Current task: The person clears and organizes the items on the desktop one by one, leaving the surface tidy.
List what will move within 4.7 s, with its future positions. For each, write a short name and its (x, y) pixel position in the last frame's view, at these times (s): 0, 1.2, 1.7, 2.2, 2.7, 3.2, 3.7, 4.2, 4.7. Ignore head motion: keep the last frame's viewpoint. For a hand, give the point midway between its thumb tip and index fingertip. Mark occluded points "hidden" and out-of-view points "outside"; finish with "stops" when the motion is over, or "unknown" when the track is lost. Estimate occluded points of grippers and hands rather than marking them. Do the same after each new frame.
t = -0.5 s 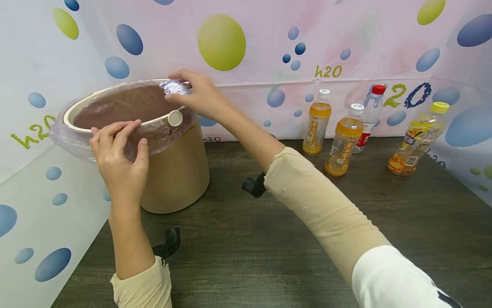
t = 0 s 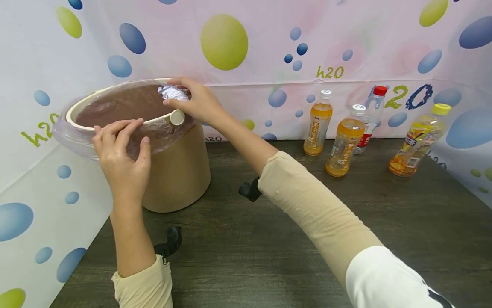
right hand: (164, 92) (175, 91) (237, 98) (309, 111) (362, 112) (362, 129) (350, 142) stops

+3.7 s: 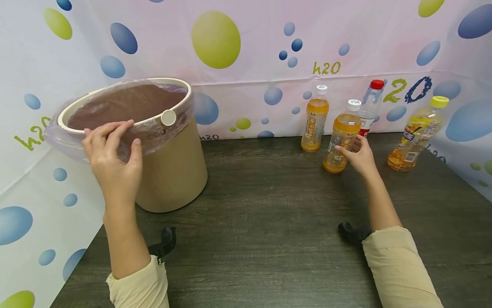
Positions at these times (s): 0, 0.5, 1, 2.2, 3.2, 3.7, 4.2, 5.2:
orange-label bottle with white cap: (343, 139) (343, 139) (342, 137) (326, 137) (319, 139) (316, 138) (308, 129) (281, 110)
right hand: (348, 139) (347, 140) (346, 138) (329, 138) (327, 133) (325, 131) (319, 123) (296, 105)

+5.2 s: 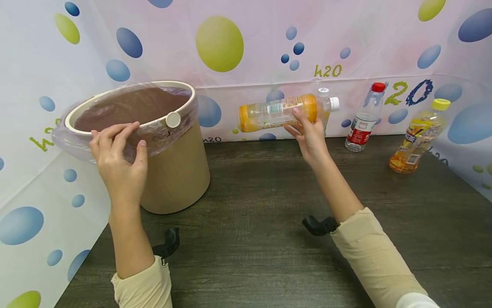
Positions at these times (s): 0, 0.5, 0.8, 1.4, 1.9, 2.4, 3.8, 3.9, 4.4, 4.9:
orange-label bottle with white cap: (284, 112) (271, 100) (260, 89) (232, 72) (210, 73) (185, 83) hidden hidden hidden hidden
right hand: (298, 107) (286, 94) (277, 84) (253, 65) (230, 64) (202, 69) (181, 92) (184, 92) (222, 103) (275, 100)

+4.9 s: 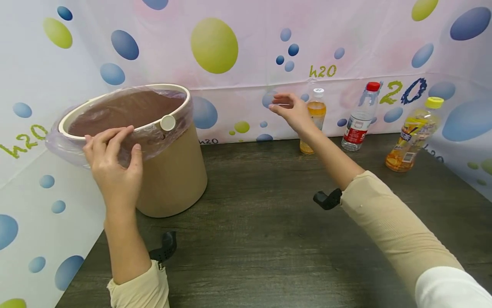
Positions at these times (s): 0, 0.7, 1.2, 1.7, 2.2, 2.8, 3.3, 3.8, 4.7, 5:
orange-label bottle with white cap: (315, 118) (315, 118) (313, 123) (314, 123) (312, 124) (305, 130) (296, 135) (288, 136) (272, 122) (269, 119)
right hand: (272, 101) (321, 101) (318, 104) (320, 108) (319, 109) (312, 114) (301, 119) (293, 120) (283, 106) (281, 102)

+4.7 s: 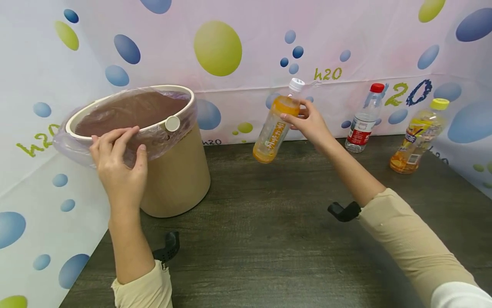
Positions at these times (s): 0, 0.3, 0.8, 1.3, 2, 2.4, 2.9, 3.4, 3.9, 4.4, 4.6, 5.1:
orange-label bottle with white cap: (278, 123) (274, 121) (269, 117) (263, 111) (255, 100) (246, 87) (228, 80) (211, 82) (198, 83) (185, 86) (180, 88) (171, 94)
right hand: (287, 107) (285, 103) (281, 100) (283, 99) (281, 92) (273, 85) (257, 79) (242, 78) (228, 75) (211, 71) (203, 70) (188, 77)

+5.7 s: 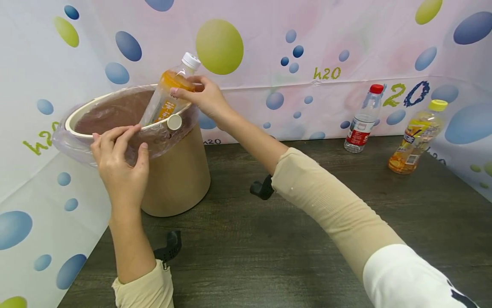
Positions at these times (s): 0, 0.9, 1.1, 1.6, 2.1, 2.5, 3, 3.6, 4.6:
right hand: (179, 85) (178, 90) (182, 89) (237, 99) (329, 105) (396, 104) (449, 106) (435, 127) (427, 131)

